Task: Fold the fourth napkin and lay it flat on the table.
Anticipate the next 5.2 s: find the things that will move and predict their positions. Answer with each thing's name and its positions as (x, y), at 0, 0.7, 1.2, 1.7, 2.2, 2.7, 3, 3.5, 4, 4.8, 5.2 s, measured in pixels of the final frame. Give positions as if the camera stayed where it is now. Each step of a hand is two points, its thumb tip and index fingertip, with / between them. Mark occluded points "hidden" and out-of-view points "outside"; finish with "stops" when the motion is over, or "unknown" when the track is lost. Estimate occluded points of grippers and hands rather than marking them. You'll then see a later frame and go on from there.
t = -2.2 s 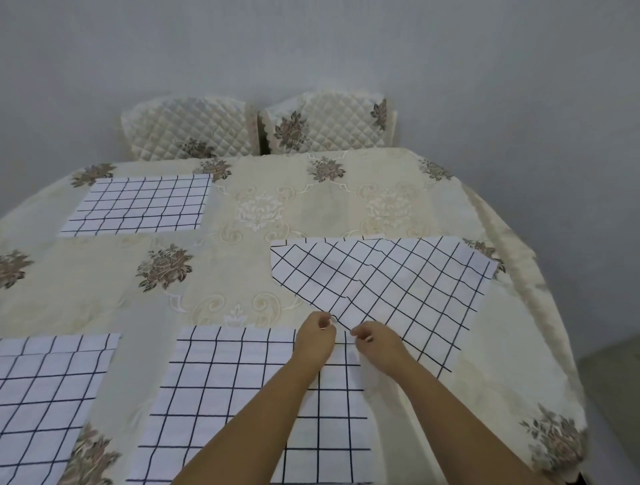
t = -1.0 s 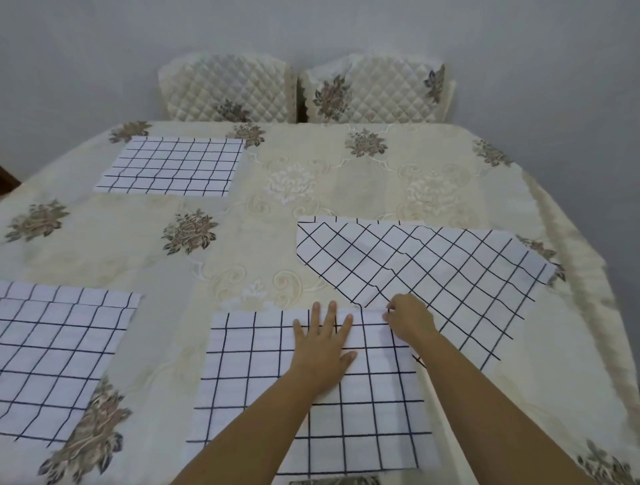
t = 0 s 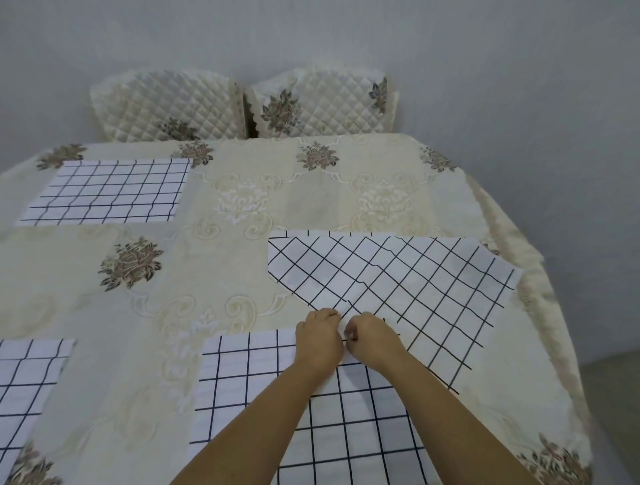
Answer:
white napkin with black grid: (398, 289) (352, 259) (241, 323) (141, 322) (116, 314) (218, 410) (233, 443) (224, 455) (222, 449) (299, 400) outside
white napkin with black grid: (315, 410) (314, 414) (290, 421) stops
left hand: (331, 325)/(341, 304) (283, 235)/(290, 200) (194, 236)/(220, 202) outside outside (86, 363)/(83, 336) (126, 399)/(115, 380) (127, 413)/(86, 443) (111, 424)/(96, 439) (127, 365)/(140, 368) (309, 472)/(316, 474)
right hand: (350, 334)/(344, 326) (373, 346)/(369, 340) (326, 265)/(333, 220) (198, 265)/(212, 254) (246, 242)/(255, 255) (306, 324)/(311, 323) (321, 360)/(338, 344) (319, 403)/(340, 421) (335, 424)/(350, 433) (458, 410)/(450, 415) outside

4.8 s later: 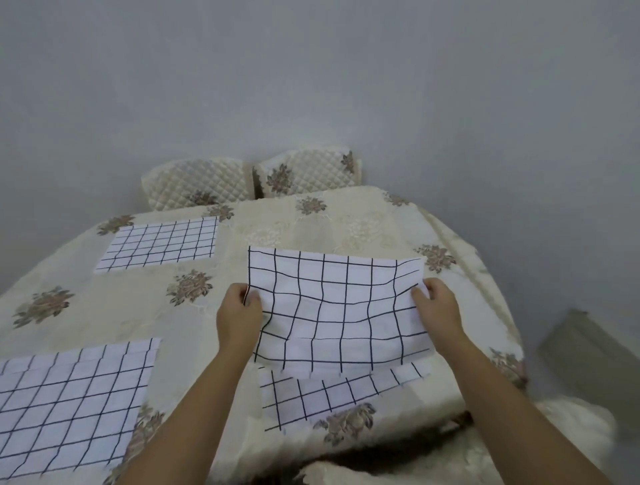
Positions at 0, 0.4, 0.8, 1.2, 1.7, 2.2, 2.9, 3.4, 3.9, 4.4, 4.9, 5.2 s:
white napkin with black grid: (337, 310) (435, 349) (622, 396) outside outside (563, 248) (492, 213) (419, 206) (395, 215) (395, 204) (397, 210) (384, 212)
left hand: (252, 287)/(257, 290) (354, 295)/(357, 298) (519, 314)/(525, 316) outside (563, 262)/(569, 265) (500, 240)/(500, 241) (447, 225)/(454, 220) (389, 230)/(393, 226) (395, 246)/(397, 240) (418, 232)/(415, 232) (422, 235)/(421, 231) (417, 233)/(415, 232)
right hand: (416, 286)/(413, 290) (537, 332)/(533, 340) outside outside outside (597, 210)/(595, 209) (501, 181)/(505, 179) (409, 172)/(413, 169) (366, 186)/(369, 185) (358, 181)/(362, 180) (358, 186)/(358, 189) (342, 193)/(343, 196)

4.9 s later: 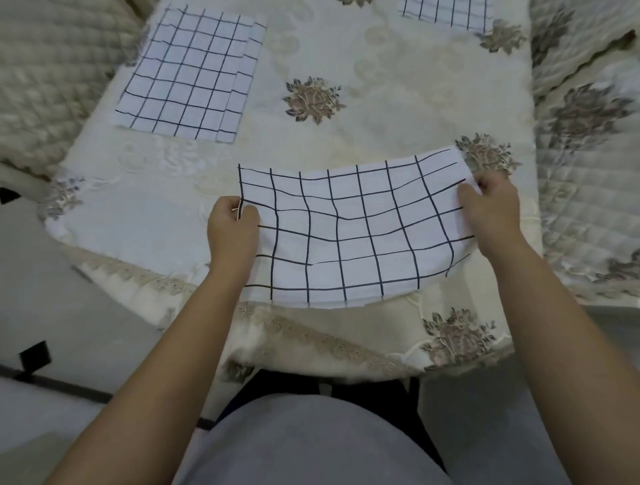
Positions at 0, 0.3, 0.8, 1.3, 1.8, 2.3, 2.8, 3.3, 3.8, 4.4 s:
white napkin with black grid: (355, 230) (374, 222) (410, 210) (444, 197) (442, 196) (438, 198) (442, 192) (440, 195) (452, 191) (457, 185)
left hand: (248, 206)/(253, 204) (273, 224)/(277, 221) (346, 251)/(353, 255) (431, 264)/(439, 266) (390, 252)/(392, 263) (372, 252)/(370, 254) (373, 251)/(365, 252) (368, 247)/(378, 256) (382, 241)/(386, 253) (385, 232)/(388, 245)
right hand: (463, 183)/(458, 185) (467, 166)/(459, 169) (452, 113)/(443, 114) (417, 170)/(417, 139) (457, 177)/(474, 148) (476, 147)/(488, 153) (492, 140)/(499, 111) (492, 156)/(482, 140) (506, 155)/(496, 142) (508, 143)/(500, 134)

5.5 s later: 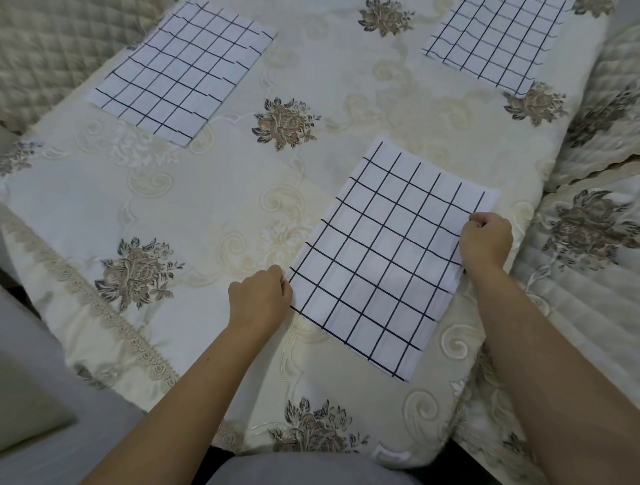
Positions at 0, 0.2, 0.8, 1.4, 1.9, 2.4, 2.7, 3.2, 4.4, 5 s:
left hand: (277, 273)/(273, 288) (276, 274)/(271, 284) (344, 272)/(330, 239) (337, 276)/(321, 242) (337, 275)/(322, 238) (336, 275)/(322, 239) (337, 275)/(321, 238) (338, 277)/(322, 239) (346, 263)/(326, 228) (348, 258)/(329, 218)
right hand: (479, 225)/(472, 215) (477, 223)/(471, 215) (326, 240)/(324, 226) (334, 215)/(337, 185) (354, 180)/(361, 152) (324, 183)/(342, 147) (316, 195)/(340, 159) (349, 164)/(379, 133) (353, 165)/(368, 138) (380, 229)/(397, 207)

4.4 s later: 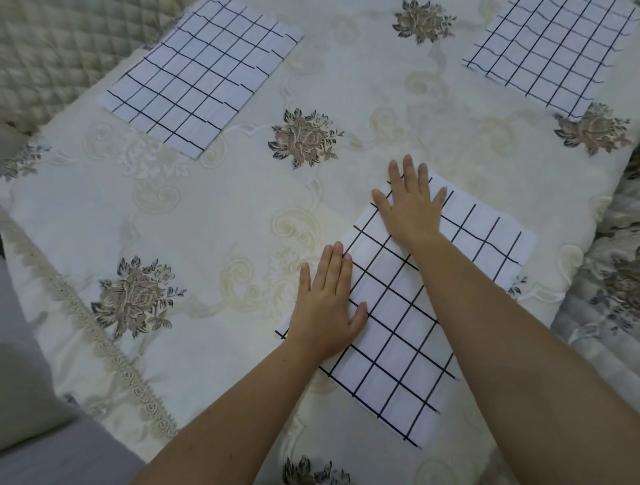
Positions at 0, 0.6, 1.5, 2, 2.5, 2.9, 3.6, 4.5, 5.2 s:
left hand: (361, 302)/(342, 259) (365, 300)/(346, 249) (324, 320)/(318, 278) (308, 308)/(308, 274) (325, 324)/(327, 286) (355, 294)/(353, 259) (351, 297)/(349, 262) (350, 297)/(349, 259) (354, 300)/(356, 253)
right hand: (377, 190)/(395, 161) (402, 266)/(423, 240) (372, 329)/(390, 298) (396, 331)/(414, 309) (376, 348)/(404, 315) (353, 291)/(364, 256) (366, 211)/(381, 179) (373, 231)/(391, 207) (422, 272)/(451, 244)

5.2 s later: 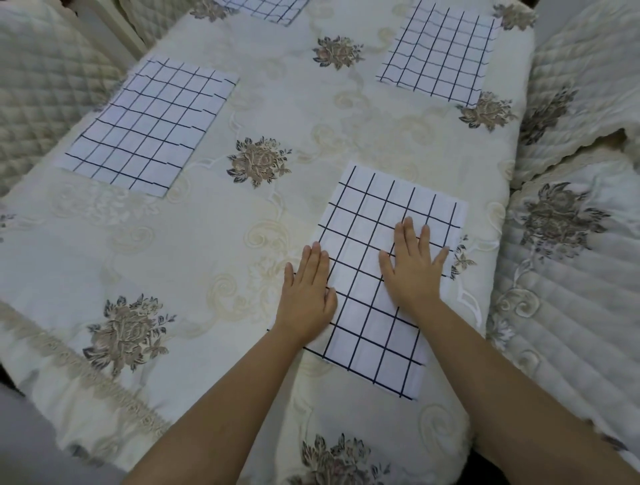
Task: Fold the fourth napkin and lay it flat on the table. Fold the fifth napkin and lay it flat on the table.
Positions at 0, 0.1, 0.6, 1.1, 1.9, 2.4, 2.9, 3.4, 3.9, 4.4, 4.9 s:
white napkin with black grid: (151, 124) (151, 124) (151, 124) (151, 124) (151, 124) (151, 124) (151, 124) (152, 122) (164, 126) (151, 135) (128, 155)
left hand: (331, 285)/(324, 247) (323, 289)/(320, 262) (315, 302)/(319, 277) (288, 348)/(293, 278) (300, 327)/(297, 267) (256, 298)/(266, 273) (107, 225)/(129, 221) (65, 165)/(72, 158) (76, 153)/(75, 158) (62, 162)/(66, 171) (40, 191)/(37, 187)
right hand: (383, 250)/(400, 222) (368, 259)/(386, 230) (359, 307)/(367, 283) (307, 363)/(385, 321) (351, 354)/(424, 329) (341, 325)/(376, 312) (178, 237)/(197, 225) (154, 185)/(174, 196) (168, 186)/(176, 200) (154, 199)/(142, 208) (132, 229)/(118, 235)

